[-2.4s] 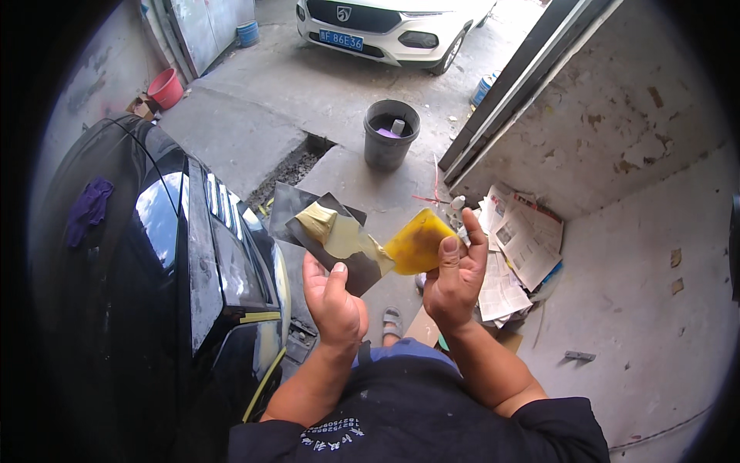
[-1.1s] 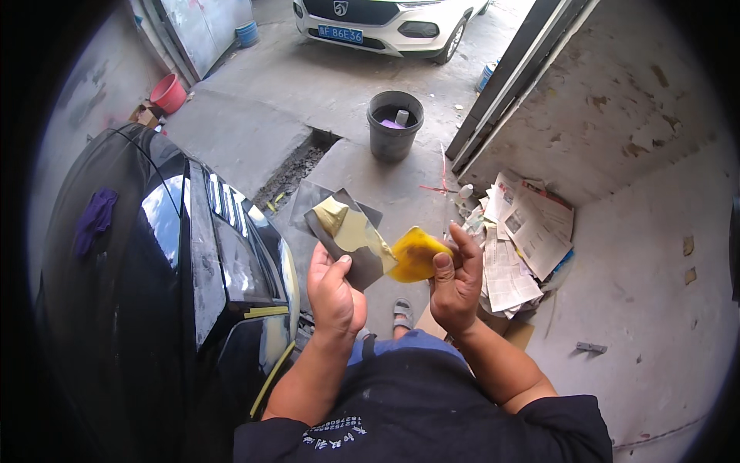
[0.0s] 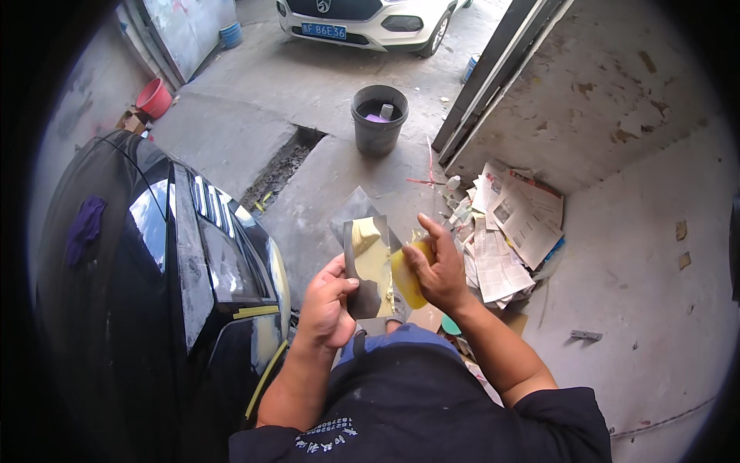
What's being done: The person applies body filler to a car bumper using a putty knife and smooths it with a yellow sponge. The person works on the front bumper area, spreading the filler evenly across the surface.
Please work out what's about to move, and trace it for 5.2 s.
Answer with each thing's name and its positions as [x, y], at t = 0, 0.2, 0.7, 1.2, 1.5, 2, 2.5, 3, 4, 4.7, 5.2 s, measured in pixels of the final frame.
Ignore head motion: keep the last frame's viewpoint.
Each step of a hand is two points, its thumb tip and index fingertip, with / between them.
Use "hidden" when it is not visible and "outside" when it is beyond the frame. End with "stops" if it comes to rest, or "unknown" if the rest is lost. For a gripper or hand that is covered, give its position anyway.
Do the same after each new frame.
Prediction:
metal putty knives with body filler: [367, 255] [355, 247] [375, 229] [365, 225] [401, 236] [357, 230] [317, 212] [340, 217] [331, 207] [325, 207] [314, 204]
yellow plastic spreader: [413, 273] [445, 280] [439, 301] [425, 310] [426, 316] [427, 305] [418, 299] [405, 264] [401, 249] [391, 256] [395, 262]
left hand: [355, 281]/[368, 249] [345, 276]/[352, 238] [367, 263]/[368, 219] [358, 261]/[356, 213] [372, 275]/[375, 224] [350, 263]/[348, 223] [315, 241]/[310, 206] [342, 242]/[335, 215] [342, 230]/[324, 208] [339, 229]/[315, 208] [330, 226]/[307, 210]
right hand: [411, 244]/[424, 215] [437, 242]/[422, 230] [419, 263]/[396, 258] [402, 272]/[383, 262] [394, 270]/[376, 265] [405, 267]/[381, 262] [411, 261]/[396, 246] [404, 254]/[430, 224] [396, 246]/[414, 225] [389, 250]/[402, 231] [394, 254]/[412, 224]

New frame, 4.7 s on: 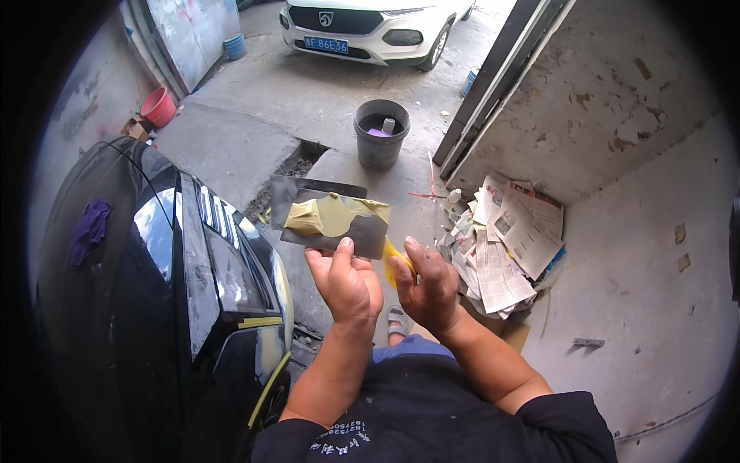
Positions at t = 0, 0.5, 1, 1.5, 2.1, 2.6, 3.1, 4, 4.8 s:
metal putty knives with body filler: [333, 218] [324, 215] [366, 217] [373, 212] [375, 206] [377, 190] [353, 216] [325, 223] [322, 224]
yellow plastic spreader: [398, 265] [401, 271] [431, 287] [435, 287] [433, 285] [426, 281] [421, 256] [403, 259] [399, 274]
left hand: [347, 239]/[324, 219] [339, 236]/[316, 220] [373, 246]/[353, 217] [383, 244]/[360, 218] [389, 245]/[362, 215] [388, 239]/[363, 205] [367, 255]/[342, 223] [332, 241]/[317, 221] [327, 243]/[313, 223]
right hand: [395, 259]/[409, 240] [400, 264]/[417, 235] [419, 241]/[398, 231] [413, 248]/[394, 239] [413, 245]/[395, 240] [406, 245]/[403, 250] [426, 227]/[421, 216] [403, 263]/[415, 248] [399, 277]/[411, 252]

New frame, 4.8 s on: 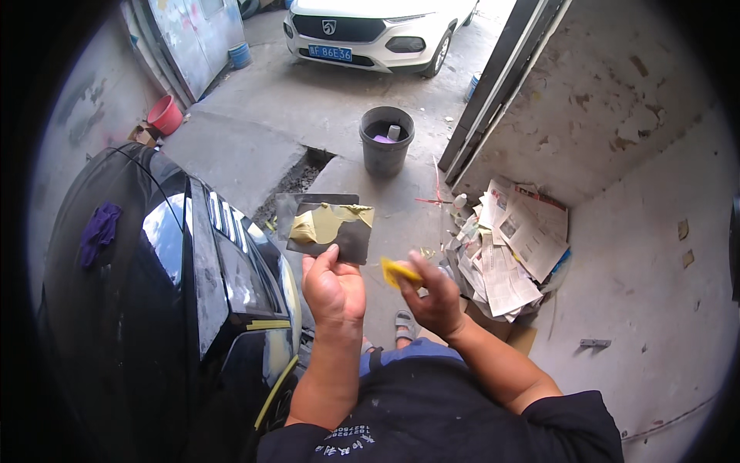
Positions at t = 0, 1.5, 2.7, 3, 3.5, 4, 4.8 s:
metal putty knives with body filler: [327, 227] [338, 221] [325, 220] [335, 201] [329, 200] [305, 202] [363, 165]
yellow plastic spreader: [401, 274] [390, 311] [404, 259] [395, 257] [386, 297] [372, 296] [450, 264]
left hand: [332, 246]/[319, 226] [344, 242]/[328, 221] [340, 243]/[323, 230] [349, 233]/[328, 219] [334, 227]/[314, 202] [317, 233]/[291, 206] [368, 192]/[348, 164]
right hand: [402, 278]/[412, 253] [384, 299]/[386, 259] [403, 242]/[420, 209] [395, 249]/[417, 213] [382, 268]/[383, 242] [370, 296]/[378, 251] [455, 235]/[433, 217]

